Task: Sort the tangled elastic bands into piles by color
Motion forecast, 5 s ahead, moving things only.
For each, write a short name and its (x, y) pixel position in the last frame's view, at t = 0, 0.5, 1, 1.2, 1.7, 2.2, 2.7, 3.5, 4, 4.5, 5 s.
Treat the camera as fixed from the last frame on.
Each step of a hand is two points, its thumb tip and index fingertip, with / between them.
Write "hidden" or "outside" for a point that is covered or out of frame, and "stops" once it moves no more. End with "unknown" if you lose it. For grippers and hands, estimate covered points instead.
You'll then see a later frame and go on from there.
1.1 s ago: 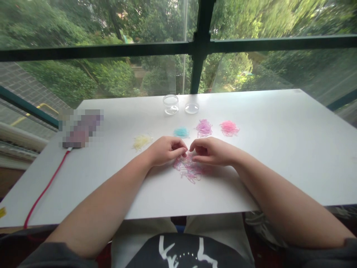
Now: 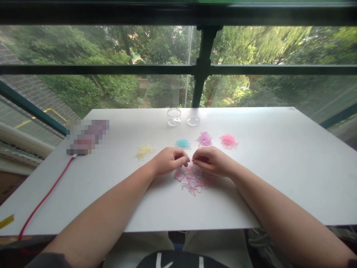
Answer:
right hand: (196, 162)/(195, 164) (197, 162)/(195, 163) (195, 166)/(194, 163) (196, 163)/(196, 164) (196, 163)/(195, 164) (198, 161)/(195, 164) (199, 162)/(196, 165) (197, 162)/(197, 164) (198, 161)/(199, 163) (199, 161)/(200, 163) (201, 157)/(201, 158)

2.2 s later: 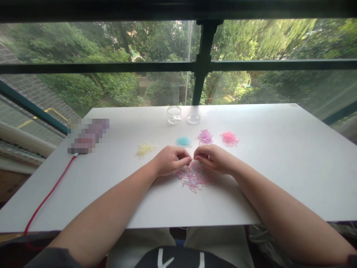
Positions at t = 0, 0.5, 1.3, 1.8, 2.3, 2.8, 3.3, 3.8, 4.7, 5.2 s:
right hand: (199, 159)/(196, 161) (199, 159)/(197, 162) (198, 160)/(197, 161) (199, 159)/(199, 161) (200, 158)/(200, 161) (202, 154)/(202, 156) (199, 158)/(198, 160) (200, 157)/(197, 160) (199, 160)/(196, 157) (198, 160)/(195, 159)

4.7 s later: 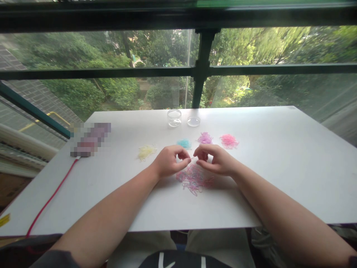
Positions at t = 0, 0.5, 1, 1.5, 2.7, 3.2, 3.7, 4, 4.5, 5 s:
pink elastic band: (192, 159) (192, 160) (195, 156) (193, 160) (193, 158) (193, 158) (193, 159) (194, 158) (228, 138) (234, 138)
right hand: (199, 162)/(196, 160) (199, 162)/(195, 161) (201, 158)/(202, 161) (199, 161)/(199, 164) (200, 159)/(199, 160) (200, 158)/(197, 159) (199, 159)/(198, 161) (200, 158)/(200, 160) (231, 138)/(228, 139) (237, 137)/(233, 137)

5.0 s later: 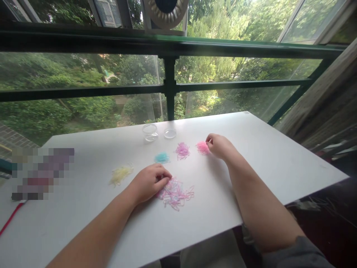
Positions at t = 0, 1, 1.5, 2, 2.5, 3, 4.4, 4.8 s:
left hand: (168, 179)/(171, 181) (167, 180)/(171, 182) (169, 183)/(173, 178) (167, 183)/(170, 184) (169, 182)/(171, 178) (170, 176)/(171, 171) (169, 175)/(167, 176) (169, 176)/(167, 178)
right hand: (209, 144)/(207, 144) (214, 137)/(212, 139) (183, 178)/(177, 176) (180, 176)/(180, 180) (177, 168)/(182, 173) (176, 171)/(177, 174) (176, 173)/(176, 174) (172, 174)/(175, 175)

